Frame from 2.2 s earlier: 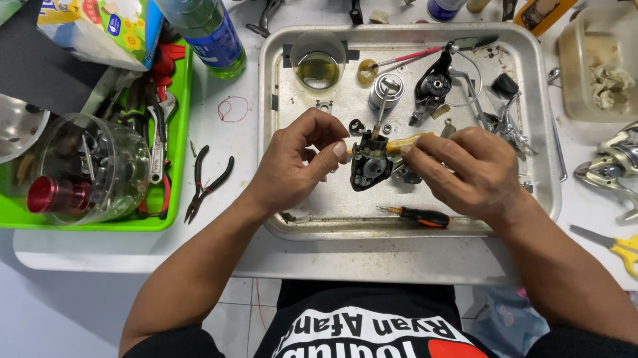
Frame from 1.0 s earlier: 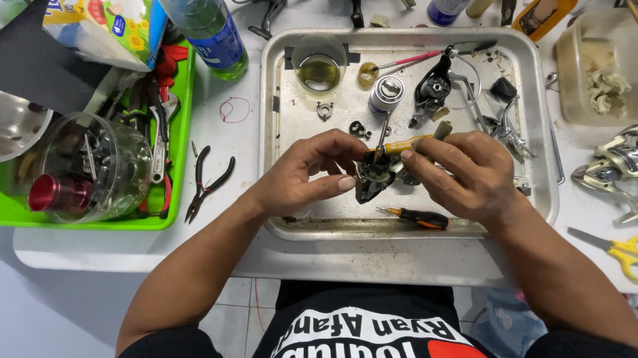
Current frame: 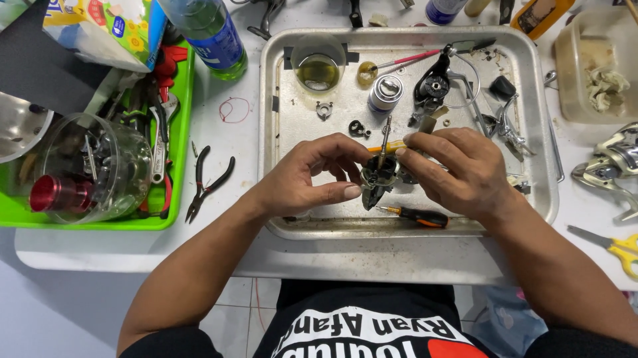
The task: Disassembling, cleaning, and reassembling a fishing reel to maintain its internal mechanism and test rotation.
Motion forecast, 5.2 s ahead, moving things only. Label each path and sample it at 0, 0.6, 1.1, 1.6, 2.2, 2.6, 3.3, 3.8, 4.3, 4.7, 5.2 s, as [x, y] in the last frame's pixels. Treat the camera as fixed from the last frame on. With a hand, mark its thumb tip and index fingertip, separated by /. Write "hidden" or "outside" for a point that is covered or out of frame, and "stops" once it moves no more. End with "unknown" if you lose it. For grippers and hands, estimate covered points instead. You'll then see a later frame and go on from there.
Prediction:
open fishing reel body with silver foot: [377, 179] [377, 181] [376, 182] [374, 186] [375, 187] [374, 183] [374, 184] [373, 180] [369, 176] [357, 168] [316, 111]
left hand: [359, 192]/[372, 158] [361, 195]/[372, 161] [359, 194]/[370, 162] [361, 201]/[366, 170] [360, 202]/[363, 173] [360, 193]/[363, 169] [358, 190]/[363, 168] [356, 183]/[357, 165] [353, 182]/[359, 161] [348, 140]/[377, 147] [286, 98]/[318, 85]
right hand: [401, 158]/[394, 150] [401, 156]/[396, 153] [402, 156]/[395, 155] [401, 160]/[391, 164] [401, 164]/[392, 167] [406, 163]/[392, 163] [408, 163]/[390, 165] [415, 160]/[391, 162] [406, 155]/[389, 159] [396, 155]/[391, 151] [426, 122]/[428, 106]

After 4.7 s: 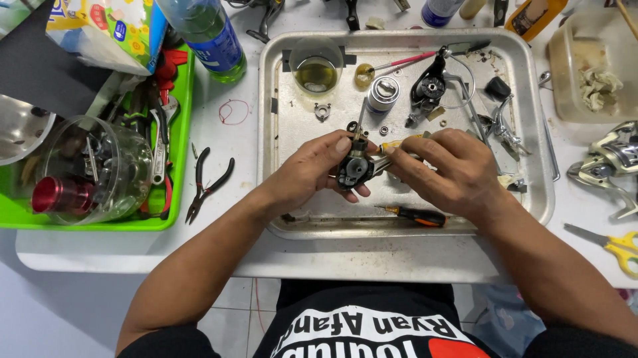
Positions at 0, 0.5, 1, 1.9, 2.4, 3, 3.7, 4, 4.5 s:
open fishing reel body with silver foot: [356, 167] [315, 111] [323, 123] [341, 153] [302, 121] [300, 123] [317, 136] [334, 141] [346, 144]
left hand: [346, 140]/[375, 147] [285, 99]/[316, 86] [301, 113]/[325, 95] [347, 166]/[354, 137] [323, 134]/[309, 104] [315, 130]/[305, 106] [334, 140]/[325, 119] [336, 146]/[344, 122] [343, 162]/[345, 118]
right hand: [394, 154]/[389, 151] [423, 121]/[424, 106] [420, 125]/[418, 115] [430, 119]/[427, 107] [428, 118]/[427, 106] [340, 177]/[339, 162] [340, 181]/[346, 163] [348, 164]/[356, 142] [375, 143]/[378, 136]

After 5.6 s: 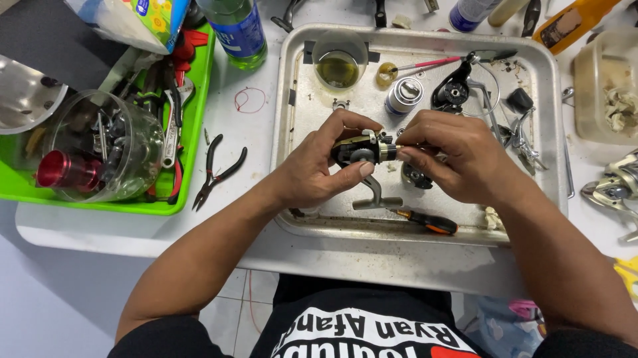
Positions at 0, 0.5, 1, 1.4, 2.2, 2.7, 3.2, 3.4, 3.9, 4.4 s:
left hand: [369, 167]/[378, 131] [365, 160]/[378, 126] [367, 160]/[378, 126] [365, 160]/[378, 128] [368, 162]/[381, 132] [365, 160]/[377, 129] [364, 160]/[376, 129] [367, 161]/[377, 127] [363, 165]/[378, 127] [355, 156]/[381, 126]
right hand: [397, 156]/[400, 149] [400, 144]/[396, 152] [401, 147]/[393, 146] [403, 147]/[397, 151] [404, 144]/[405, 161] [402, 154]/[403, 152] [404, 152]/[403, 149] [403, 150]/[396, 146] [405, 142]/[406, 156] [407, 150]/[409, 147]

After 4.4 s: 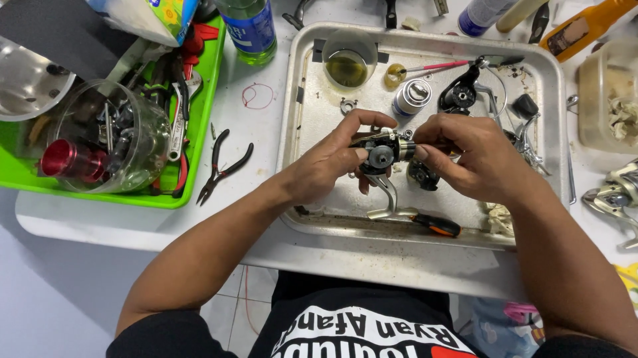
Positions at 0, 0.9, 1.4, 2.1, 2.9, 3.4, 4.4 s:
open fishing reel body with silver foot: [380, 154] [375, 152] [375, 151] [375, 149] [373, 148] [390, 143] [386, 146]
left hand: [367, 155]/[392, 126] [366, 144]/[392, 120] [365, 145]/[391, 118] [378, 160]/[391, 119] [377, 159]/[390, 121] [401, 154]/[414, 111] [393, 158]/[406, 115]
right hand: [417, 150]/[418, 148] [416, 154]/[415, 153] [414, 147]/[416, 155] [415, 142]/[418, 162] [411, 150]/[411, 149] [429, 146]/[425, 145] [425, 144]/[421, 152]

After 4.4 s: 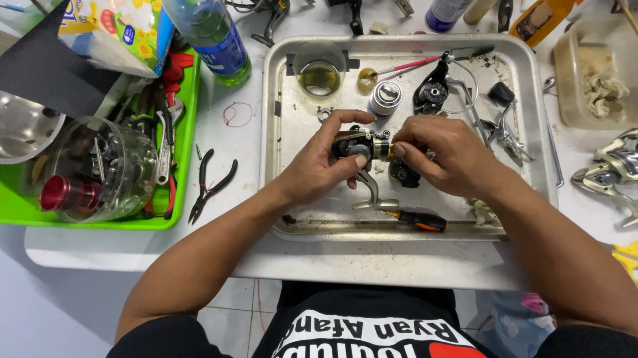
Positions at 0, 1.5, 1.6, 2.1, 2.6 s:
left hand: [362, 160]/[372, 117] [361, 163]/[371, 119] [359, 163]/[370, 120] [359, 165]/[370, 120] [347, 151]/[371, 121]

